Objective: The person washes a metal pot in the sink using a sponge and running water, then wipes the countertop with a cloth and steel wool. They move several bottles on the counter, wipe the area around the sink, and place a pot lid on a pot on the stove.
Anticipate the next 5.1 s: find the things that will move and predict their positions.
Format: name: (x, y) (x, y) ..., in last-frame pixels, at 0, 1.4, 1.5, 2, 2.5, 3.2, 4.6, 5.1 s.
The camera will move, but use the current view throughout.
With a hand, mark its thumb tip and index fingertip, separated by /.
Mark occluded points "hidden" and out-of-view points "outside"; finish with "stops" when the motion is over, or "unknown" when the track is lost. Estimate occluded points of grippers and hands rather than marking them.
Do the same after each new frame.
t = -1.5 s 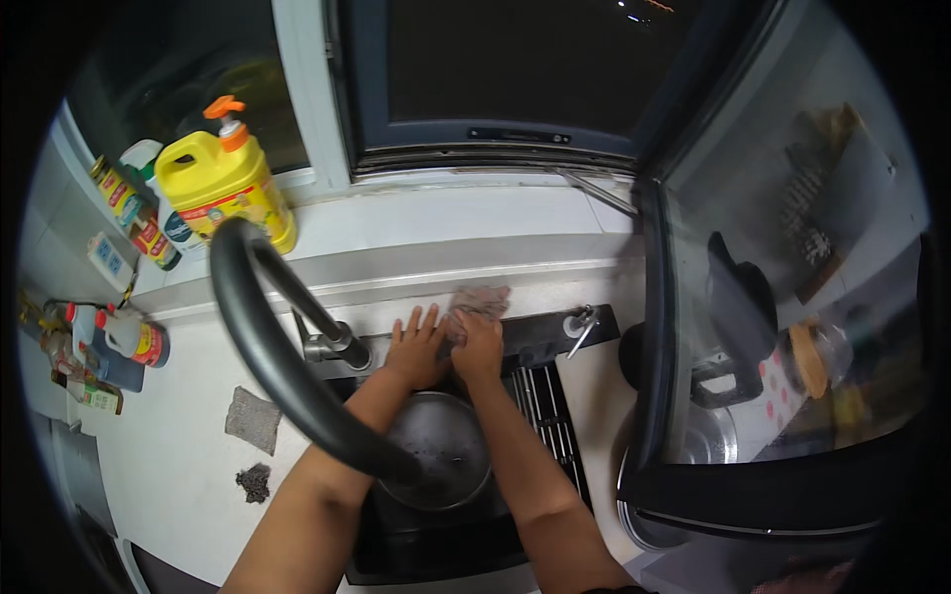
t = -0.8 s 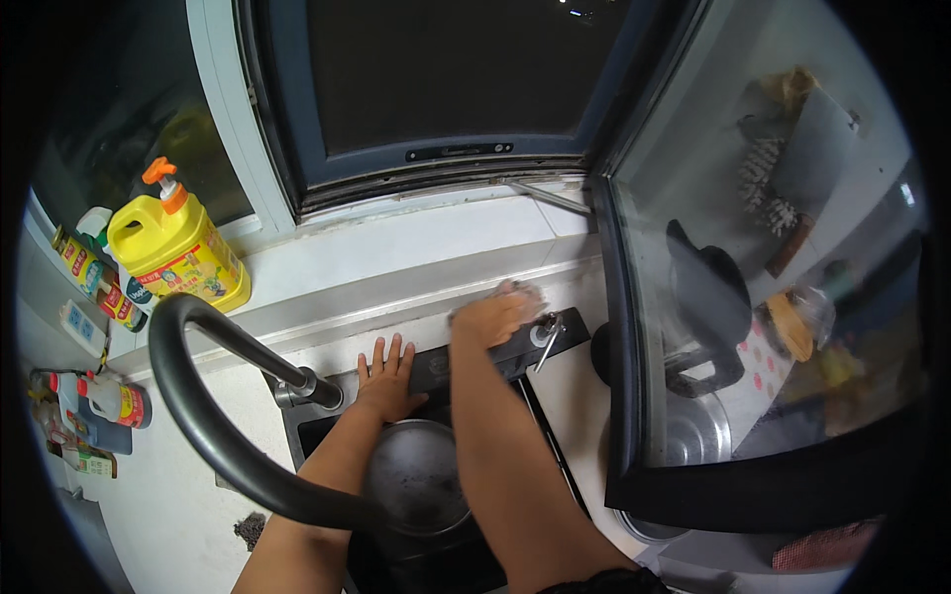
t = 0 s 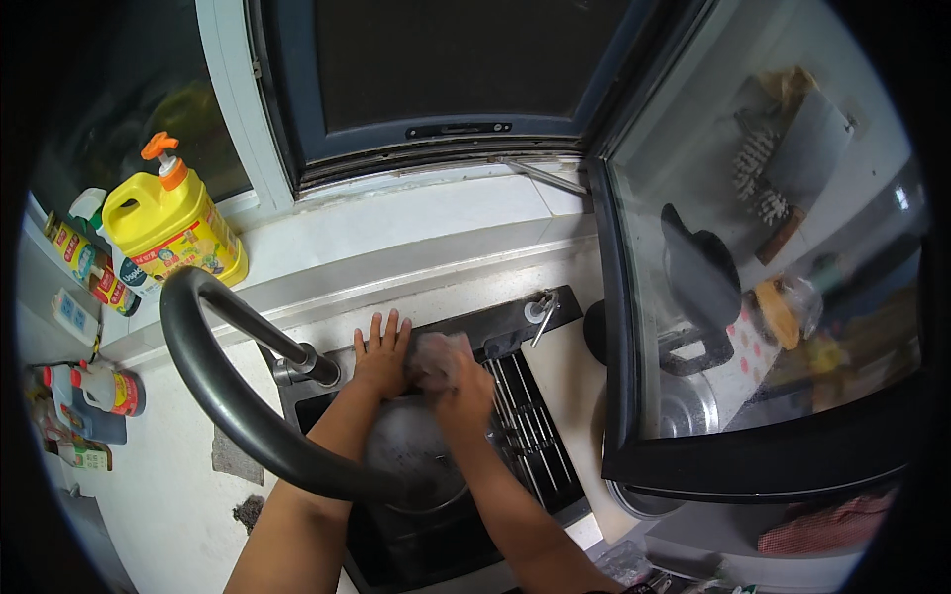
gray-pink dishcloth: (440, 361) (418, 340) (422, 347) (380, 355) (357, 383) (271, 431) (350, 572) (434, 588)
left hand: (421, 374)/(404, 323) (403, 378)/(393, 338) (399, 406)/(389, 367) (363, 444)/(350, 405) (328, 457)/(303, 426) (283, 473)/(260, 439) (285, 470)/(269, 440) (359, 574)/(355, 552)
right hand: (448, 377)/(453, 345) (425, 369)/(412, 347) (441, 339)/(430, 321) (388, 347)/(367, 328) (372, 392)/(357, 374) (293, 436)/(269, 420) (369, 588)/(336, 576) outside

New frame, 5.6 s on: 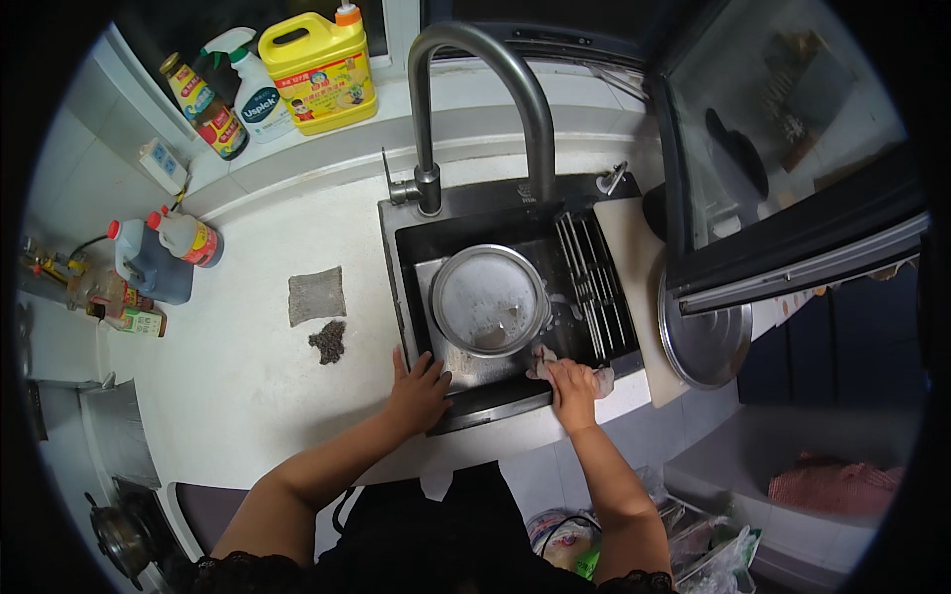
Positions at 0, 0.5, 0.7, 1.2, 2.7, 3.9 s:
gray-pink dishcloth: (565, 373) (488, 309) (493, 316) (501, 310) (480, 325) (487, 344)
left hand: (447, 406)/(446, 375) (389, 193)/(382, 172) (394, 197)/(386, 178) (445, 246)/(440, 218) (465, 319)/(475, 324) (470, 311)/(491, 313)
right hand: (555, 384)/(550, 367) (504, 284)/(493, 280) (510, 288)/(496, 285) (515, 282)/(503, 279) (488, 334)/(487, 315) (489, 355)/(489, 344)

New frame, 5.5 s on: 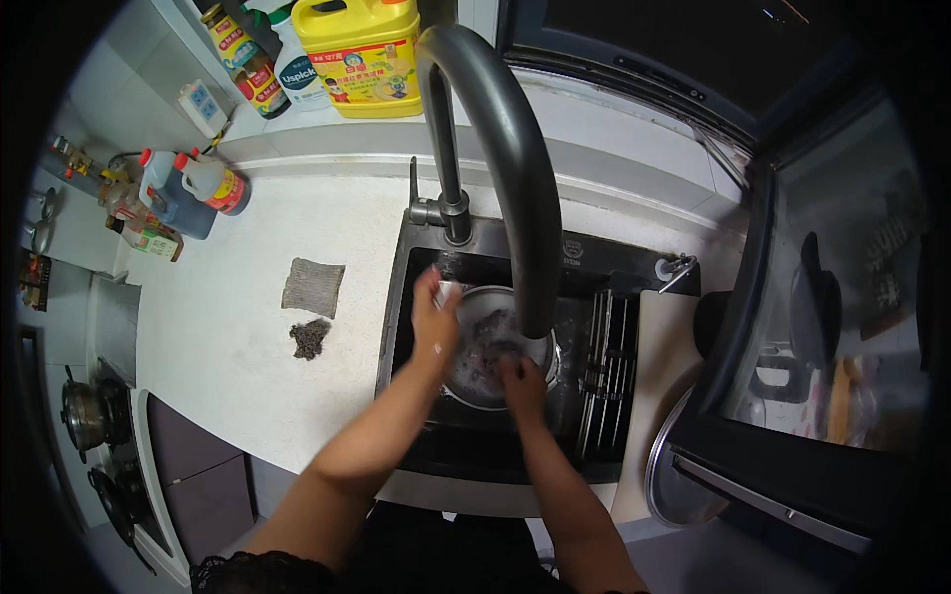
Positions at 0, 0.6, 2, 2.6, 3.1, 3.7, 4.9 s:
gray-pink dishcloth: (495, 364) (499, 370) (495, 367) (475, 376) (489, 373) stops
left hand: (447, 263)/(431, 248) (494, 372)/(501, 359) (463, 356)/(477, 363) (465, 344)/(495, 346) (462, 351)/(480, 353) (464, 348)/(491, 357) (458, 350)/(479, 357)
right hand: (502, 360)/(513, 371) (515, 367)/(516, 357) (507, 351)/(521, 346) (456, 409)/(469, 409) (501, 362)/(507, 365) (466, 404)/(470, 388) (479, 377)/(489, 369)

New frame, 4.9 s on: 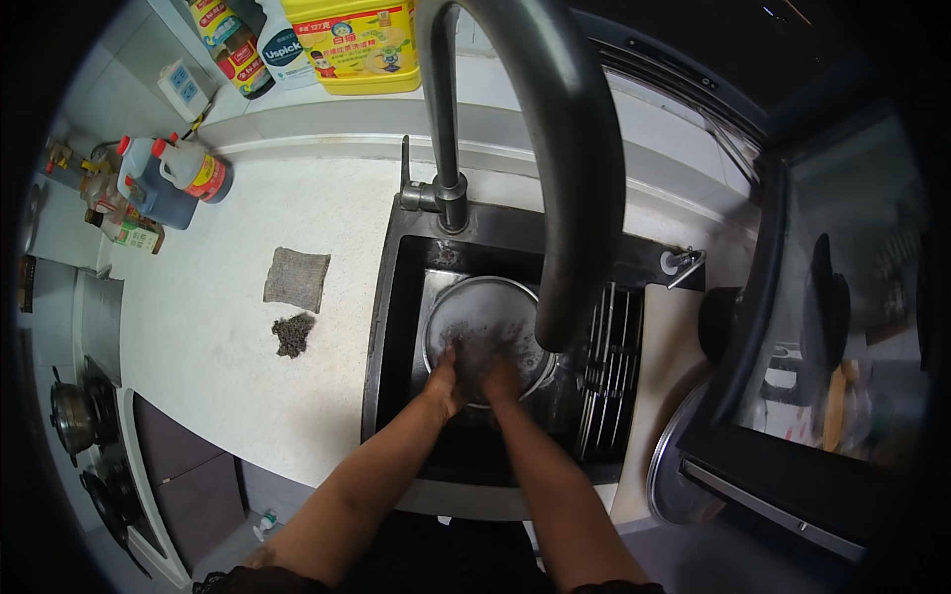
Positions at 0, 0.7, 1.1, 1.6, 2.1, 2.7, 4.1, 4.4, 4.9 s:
gray-pink dishcloth: (475, 367) (488, 391) (483, 391) (478, 388) (484, 404) (484, 393) (490, 390) (488, 386) (512, 406)
left hand: (450, 343)/(471, 351) (488, 366)/(501, 368) (501, 435)/(485, 393) (496, 399)/(489, 366) (495, 433)/(498, 416) (499, 410)/(490, 398) (486, 386)/(489, 385) (456, 354)/(480, 364) (505, 400)/(513, 399)
right hand: (472, 371)/(483, 363) (525, 349)/(496, 349) (490, 356)/(496, 350) (480, 355)/(497, 339) (488, 349)/(479, 356) (493, 347)/(487, 374) (507, 381)/(503, 371) (519, 403)/(528, 377) (509, 411)/(526, 362)

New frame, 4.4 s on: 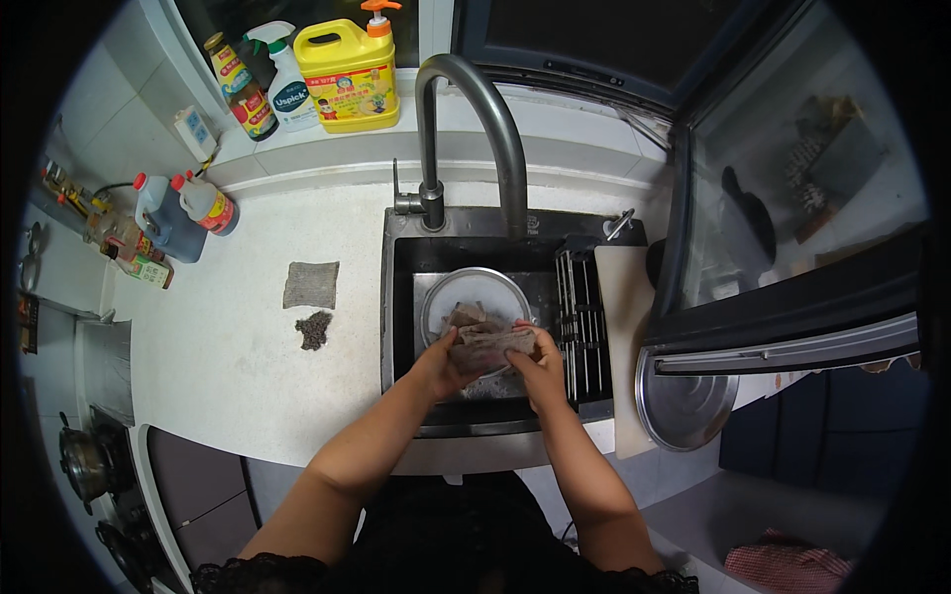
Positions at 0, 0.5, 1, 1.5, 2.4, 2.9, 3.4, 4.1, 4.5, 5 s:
gray-pink dishcloth: (484, 346) (506, 347) (492, 331) (485, 340) (469, 340) (455, 398) (400, 400) (344, 436) (348, 412) (340, 416)
left hand: (454, 327)/(474, 335) (500, 341)/(506, 345) (468, 308)/(466, 314) (447, 303)/(444, 302) (427, 336)/(418, 320) (433, 397)/(433, 361) (333, 376)/(339, 345) (290, 461)/(292, 452) (348, 415)/(328, 386) (376, 433)/(357, 400)
right hand: (512, 350)/(515, 329) (504, 352)/(510, 309) (517, 346)/(523, 335) (515, 340)/(519, 322) (504, 326)/(495, 336) (483, 386)/(500, 362) (514, 382)/(510, 368) (412, 478)/(420, 471) (389, 404)/(393, 374) (407, 411)/(402, 392)

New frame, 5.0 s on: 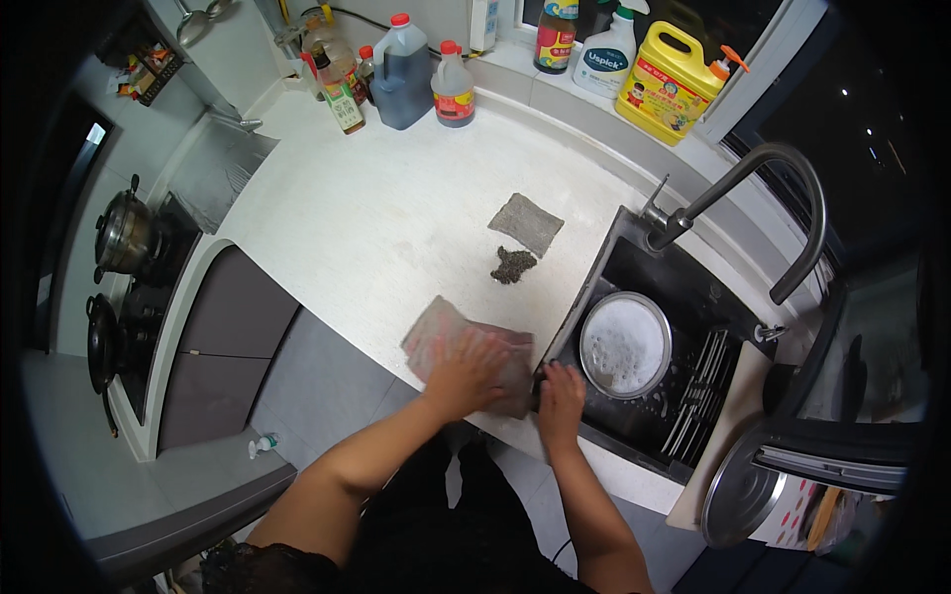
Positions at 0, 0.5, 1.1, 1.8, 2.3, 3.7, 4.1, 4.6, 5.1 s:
gray-pink dishcloth: (470, 355) (304, 247) (301, 241) (300, 240) (301, 239) (297, 224) stops
steel wool scrubber: (513, 264) (510, 265) (387, 232) (384, 234) (441, 221) (414, 216) (378, 208) (377, 201) (378, 194)
left hand: (495, 389)/(498, 350) (324, 248)/(312, 225) (319, 253)/(317, 223) (317, 255)/(315, 225) (317, 255)/(315, 225) (305, 241)/(311, 214) stops
right hand: (542, 386)/(547, 366) (517, 293)/(527, 267) (403, 231)/(406, 240) (398, 233)/(404, 242) (443, 231)/(443, 232) (419, 225)/(422, 227) (402, 207)/(403, 208) (380, 216)/(382, 215) (379, 210)/(381, 209)

